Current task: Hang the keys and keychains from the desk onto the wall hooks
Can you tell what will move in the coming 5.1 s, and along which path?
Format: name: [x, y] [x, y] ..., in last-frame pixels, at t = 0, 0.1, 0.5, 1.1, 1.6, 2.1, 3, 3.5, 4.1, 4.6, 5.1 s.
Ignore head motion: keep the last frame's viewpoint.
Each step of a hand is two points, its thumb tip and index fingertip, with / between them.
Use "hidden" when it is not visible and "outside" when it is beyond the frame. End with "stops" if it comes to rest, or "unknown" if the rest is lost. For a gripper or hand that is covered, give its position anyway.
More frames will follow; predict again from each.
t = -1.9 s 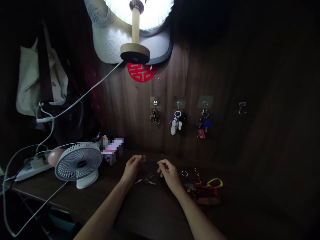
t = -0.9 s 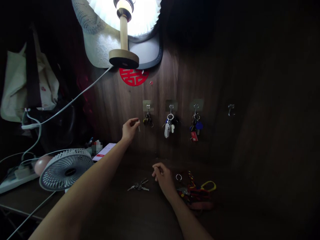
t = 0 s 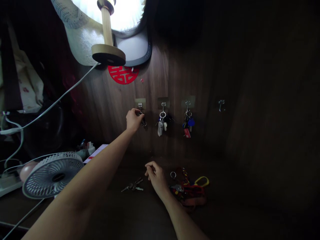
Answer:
bunch of silver keys: [133, 186] [133, 186] [133, 186] [133, 186] [133, 186] [132, 185] [132, 181] [134, 179] [139, 176] stops
left hand: [142, 115]/[141, 112] [143, 116]/[140, 112] [143, 126]/[140, 115] [135, 159]/[139, 151] [129, 172]/[131, 170] [131, 193]/[135, 182] [133, 172]/[133, 171] [135, 174]/[134, 174] [135, 174]/[137, 170] [136, 175]/[138, 175] [137, 180]/[138, 178]
right hand: [147, 165]/[145, 168] [147, 165]/[145, 168] [148, 166]/[145, 168] [148, 166]/[146, 168] [146, 167]/[145, 169] [145, 170]/[144, 171] [137, 179]/[134, 176] [136, 177]/[137, 175] [142, 172]/[141, 174] [141, 171]/[141, 173] [142, 170]/[142, 171]

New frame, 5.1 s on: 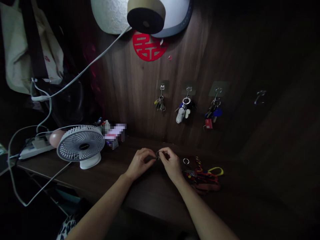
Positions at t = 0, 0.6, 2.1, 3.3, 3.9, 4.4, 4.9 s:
bunch of silver keys: [157, 157] [154, 156] [165, 115] [160, 102] stops
left hand: [155, 160]/[156, 159] [152, 154]/[153, 154] [146, 151]/[149, 154] [146, 151]/[149, 154] [147, 152]/[149, 154] [148, 153]/[150, 156] [153, 158]/[155, 159]
right hand: [160, 152]/[159, 153] [157, 155]/[156, 155] [167, 107]/[168, 109] [162, 94]/[163, 94] [164, 123]/[165, 125] [203, 153]/[205, 156] [217, 169]/[211, 165]

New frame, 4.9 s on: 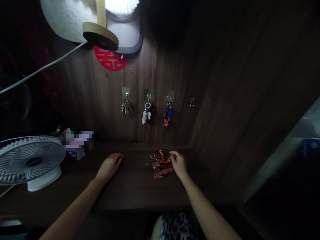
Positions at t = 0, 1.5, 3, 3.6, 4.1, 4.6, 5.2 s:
multicolored braided tassel keychain: [161, 155] [161, 155] [149, 162] [148, 161] [163, 155] [179, 128] [193, 103]
left hand: [122, 158]/[124, 158] [135, 158]/[134, 161] [148, 165]/[149, 162] [150, 168]/[146, 165] [145, 162]/[147, 163] [145, 164]/[146, 166] [146, 163]/[149, 166]
right hand: [172, 156]/[169, 154] [173, 156]/[169, 154] [156, 160]/[151, 154] [150, 164]/[149, 167] [166, 145]/[162, 148] [178, 126]/[180, 126] [197, 102]/[197, 101]

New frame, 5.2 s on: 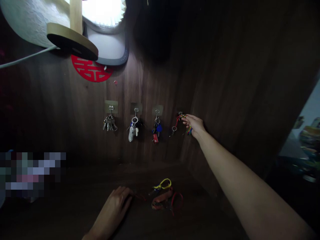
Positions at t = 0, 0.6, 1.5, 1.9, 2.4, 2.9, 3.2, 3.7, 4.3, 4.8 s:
multicolored braided tassel keychain: [182, 119] [181, 132] [178, 135] stops
red charm keychain: [141, 196] [141, 196] [141, 196] [141, 196] [122, 197] [117, 201] [122, 208] [123, 208] [130, 199] [148, 179]
yellow loop keychain with blue fob: [162, 185] [162, 185] [162, 185] [145, 192] [134, 189] [128, 196] hidden hidden hidden [138, 190]
left hand: [132, 197]/[135, 200] [132, 198]/[135, 200] [129, 198]/[133, 199] [132, 203]/[138, 192] [119, 185]/[120, 187] [120, 186]/[117, 189] [126, 194]/[123, 196] [126, 195]/[126, 191] [130, 197]/[128, 194] [130, 196]/[128, 194]
right hand: [185, 117]/[185, 115] [181, 135]/[182, 134] [160, 182]/[157, 182] [147, 186]/[143, 188] [138, 185]/[134, 187] [134, 191]/[128, 189] [132, 193]/[126, 187] [129, 196]/[127, 199] [134, 194]/[137, 194] [150, 174]/[152, 173]

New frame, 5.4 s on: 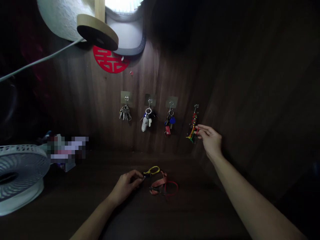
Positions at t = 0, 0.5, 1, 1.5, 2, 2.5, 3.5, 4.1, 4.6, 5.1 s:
red charm keychain: [197, 130] [199, 118] [194, 117] stops
yellow loop keychain with blue fob: [151, 171] [152, 171] [152, 170] [152, 171] [152, 173] [152, 173] [138, 172] [138, 167] [139, 175] [144, 175]
orange strap keychain with red cord: [159, 184] [159, 184] [159, 184] [159, 184] [159, 184] [159, 184] [142, 189] [145, 185] stops
left hand: [143, 180]/[143, 180] [144, 179]/[143, 181] [144, 179]/[143, 179] [144, 179]/[143, 180] [142, 180]/[142, 180] [140, 177]/[141, 175] [136, 178]/[138, 176] [133, 169]/[134, 170] [138, 171]/[139, 175] [143, 186]/[141, 170]
right hand: [199, 130]/[198, 126] [202, 117]/[199, 111] [195, 120]/[193, 111] [197, 127]/[199, 115] [189, 145]/[187, 135] [165, 176]/[159, 164] [145, 177]/[139, 164] [147, 175]/[144, 161] [144, 173]/[143, 166] [151, 167]/[153, 160]

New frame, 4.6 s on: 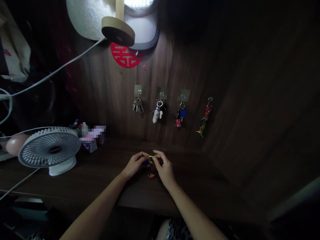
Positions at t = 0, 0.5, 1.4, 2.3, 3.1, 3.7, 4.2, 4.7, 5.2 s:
yellow loop keychain with blue fob: [150, 159] [155, 159] [171, 147] [214, 116] [211, 113] stops
orange strap keychain with red cord: [152, 171] [152, 171] [152, 171] [152, 171] [152, 171] [152, 171] [152, 171] [152, 171] [159, 169]
left hand: [149, 156]/[150, 159] [153, 168]/[152, 156] [150, 159]/[150, 161] [152, 160]/[152, 164] [152, 159]/[153, 163] [152, 160]/[152, 163] [152, 161]/[152, 164] [152, 163]/[153, 164] [158, 177]/[162, 170]
right hand: [155, 158]/[153, 152] [161, 153]/[163, 149] [177, 149]/[174, 140] [219, 118]/[215, 107] [214, 116]/[211, 105] [208, 129]/[209, 114] [195, 144]/[192, 133] [172, 157]/[168, 152] [167, 165]/[157, 159]

